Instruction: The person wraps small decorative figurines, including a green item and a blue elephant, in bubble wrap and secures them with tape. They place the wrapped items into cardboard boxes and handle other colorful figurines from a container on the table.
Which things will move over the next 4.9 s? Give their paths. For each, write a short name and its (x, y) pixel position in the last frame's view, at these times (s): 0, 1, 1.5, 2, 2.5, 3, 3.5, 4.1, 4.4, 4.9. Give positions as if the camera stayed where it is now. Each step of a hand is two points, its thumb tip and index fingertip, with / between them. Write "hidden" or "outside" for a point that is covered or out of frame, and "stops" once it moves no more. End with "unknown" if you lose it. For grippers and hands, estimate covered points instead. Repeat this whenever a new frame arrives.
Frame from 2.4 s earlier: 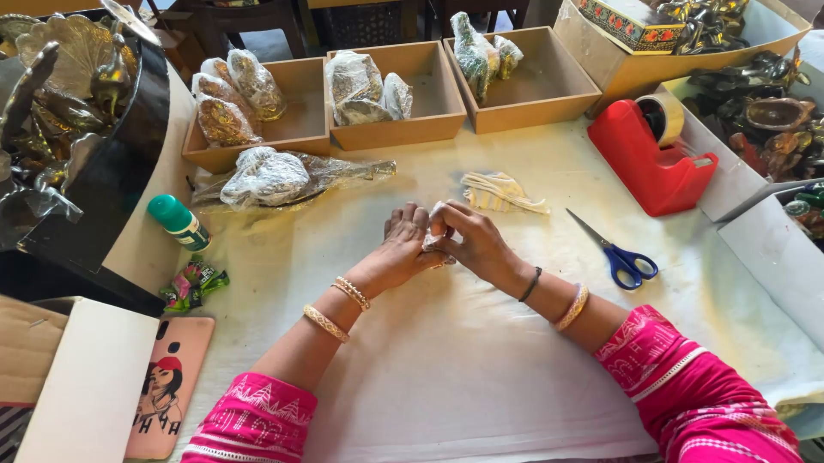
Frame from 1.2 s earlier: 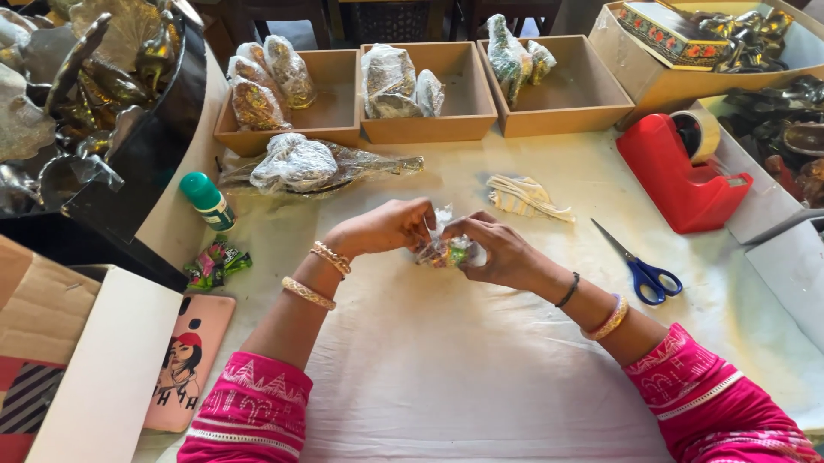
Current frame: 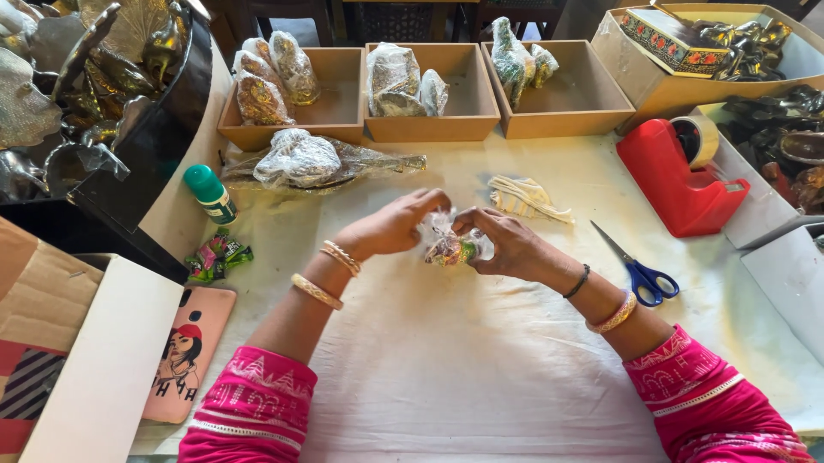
left hand: (415, 227)/(448, 209) (428, 246)/(414, 231) (442, 237)/(438, 237) (441, 243)/(441, 215) (443, 247)/(448, 218) (445, 232)/(439, 219) (434, 244)/(441, 226) (435, 241)/(443, 231) (437, 245)/(444, 233) (444, 239)/(443, 230)
right hand: (472, 263)/(459, 228) (473, 265)/(440, 245) (473, 267)/(449, 238) (472, 263)/(446, 236) (475, 264)/(442, 236) (477, 266)/(445, 243) (477, 264)/(452, 239) stops

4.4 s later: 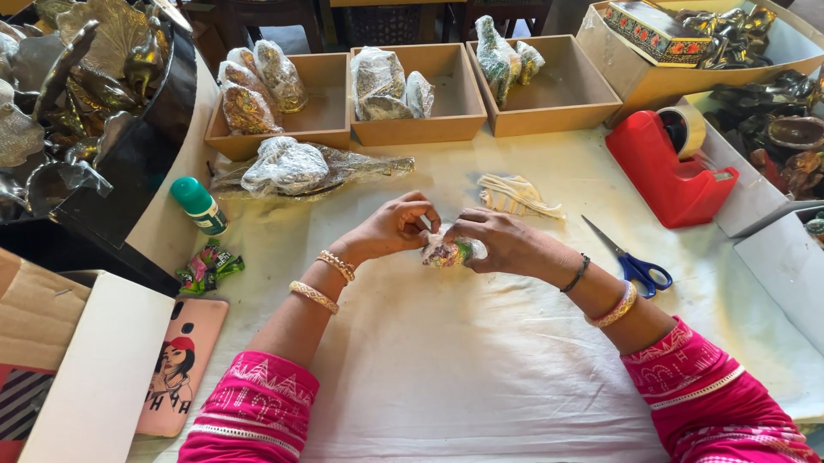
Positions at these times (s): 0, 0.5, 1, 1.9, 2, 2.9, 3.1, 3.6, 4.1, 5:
small colorful figurine in bubble wrap: (445, 251) (446, 252) (455, 256) (458, 253) (459, 254) (461, 259) (457, 261) (453, 266) (464, 261) (449, 266)
left hand: (429, 244)/(435, 232) (436, 238)/(434, 229) (446, 257)/(435, 244) (440, 256)/(444, 225) (433, 250)/(440, 224) (449, 244)/(439, 227) (442, 244)/(434, 224) (450, 248)/(449, 237) (451, 252)/(448, 245) (425, 251)/(443, 239)
right hand: (469, 263)/(446, 241) (472, 262)/(448, 237) (471, 262)/(453, 241) (458, 245)/(453, 231) (457, 245)/(449, 235) (454, 248)/(451, 238) (456, 243)/(459, 237) (461, 250)/(464, 243) (465, 251)/(457, 237) (471, 276)/(468, 262)

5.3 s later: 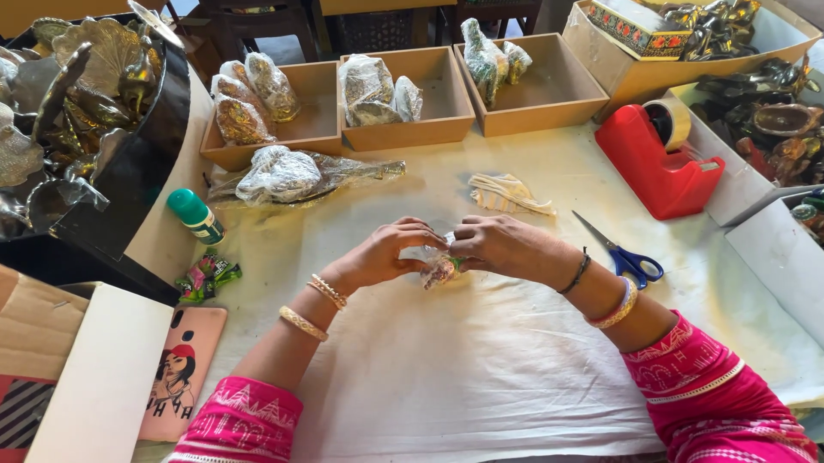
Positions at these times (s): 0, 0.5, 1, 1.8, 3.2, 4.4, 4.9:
small colorful figurine in bubble wrap: (439, 265) (442, 265) (444, 261) (442, 269) (454, 265) stops
left hand: (428, 271)/(445, 243) (434, 260)/(436, 249) (437, 279)/(421, 264) (438, 277)/(440, 256) (452, 280)/(465, 244) (452, 283)/(450, 262) (458, 283)/(450, 263)
right hand: (460, 271)/(449, 257) (459, 275)/(439, 258) (461, 271)/(433, 264) (462, 273)/(444, 264) (494, 211)/(486, 212) (540, 159)/(549, 141) (727, 151)/(737, 147)

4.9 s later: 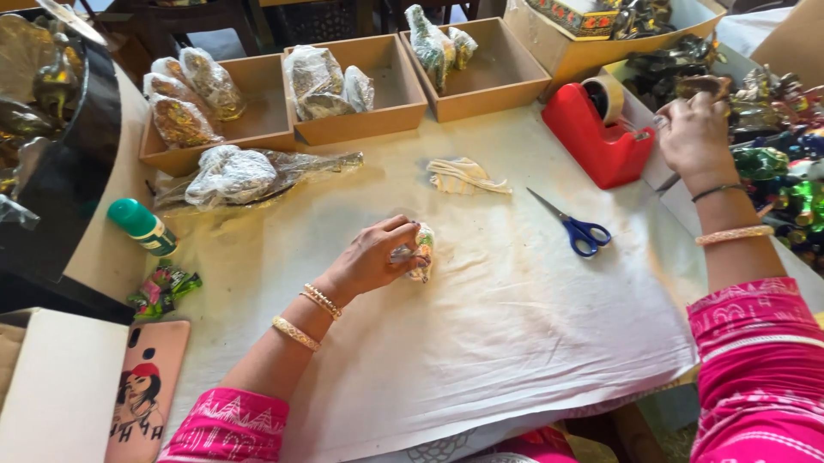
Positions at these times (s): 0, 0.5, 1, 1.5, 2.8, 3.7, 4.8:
left hand: (423, 263)/(413, 244) (421, 264)/(412, 244) (424, 264)/(410, 245) (423, 259)/(407, 244) (413, 259)/(408, 242) (410, 261)/(411, 242) (410, 252)/(418, 236)
right hand: (655, 119)/(663, 115) (633, 117)/(642, 113) (653, 114)/(657, 112) (643, 145)/(644, 149) (413, 270)/(418, 258) (413, 266)/(429, 235) (554, 122)/(557, 121)

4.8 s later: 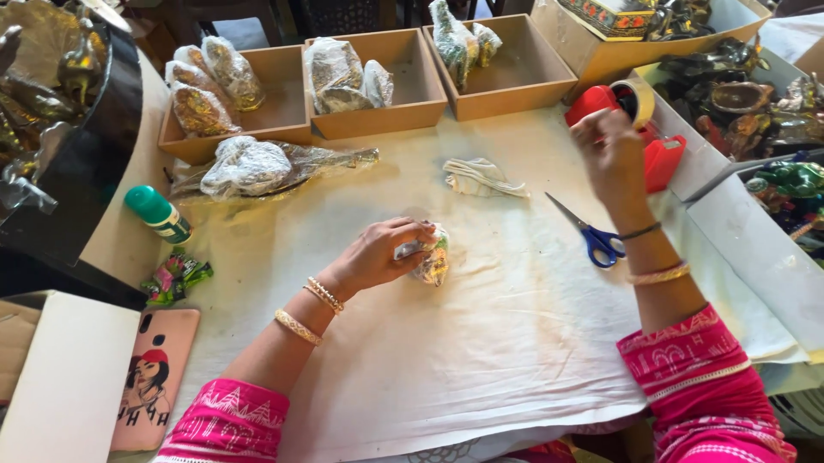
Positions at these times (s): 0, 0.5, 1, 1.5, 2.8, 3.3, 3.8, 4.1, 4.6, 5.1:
right hand: (579, 130)/(582, 130) (700, 96)/(698, 104) (662, 133)/(671, 129) (676, 134)/(689, 122) (612, 180)/(610, 180) (435, 240)/(440, 238) stops

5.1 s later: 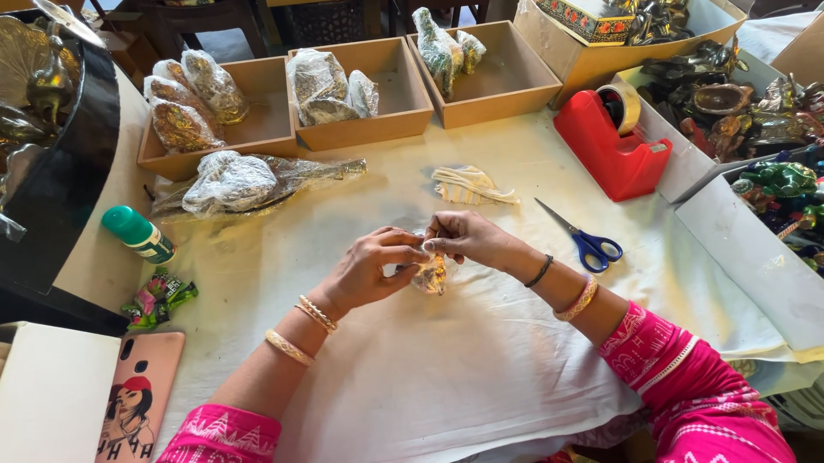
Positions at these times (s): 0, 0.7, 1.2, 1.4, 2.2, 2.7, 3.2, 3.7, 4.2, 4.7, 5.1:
small colorful figurine in bubble wrap: (430, 268) (432, 268) (429, 270) (426, 268) (414, 264) (414, 246) (413, 245) (480, 108) (507, 31) (490, 44) (487, 43)
left hand: (417, 270)/(428, 260) (417, 273)/(428, 263) (416, 270)/(429, 255) (411, 272)/(424, 255) (411, 265)/(411, 239) (414, 255)/(424, 238) (408, 251)/(406, 229) (407, 243)/(399, 221) (412, 255)/(408, 229) stops
right hand: (427, 243)/(432, 245) (430, 249)/(429, 239) (442, 254)/(433, 237) (446, 257)/(435, 234) (430, 279)/(415, 238) (433, 234)/(421, 233) (431, 249)/(417, 235) (489, 121)/(491, 105) (497, 38)/(521, 24) (488, 57)/(506, 43) (498, 59)/(501, 26)

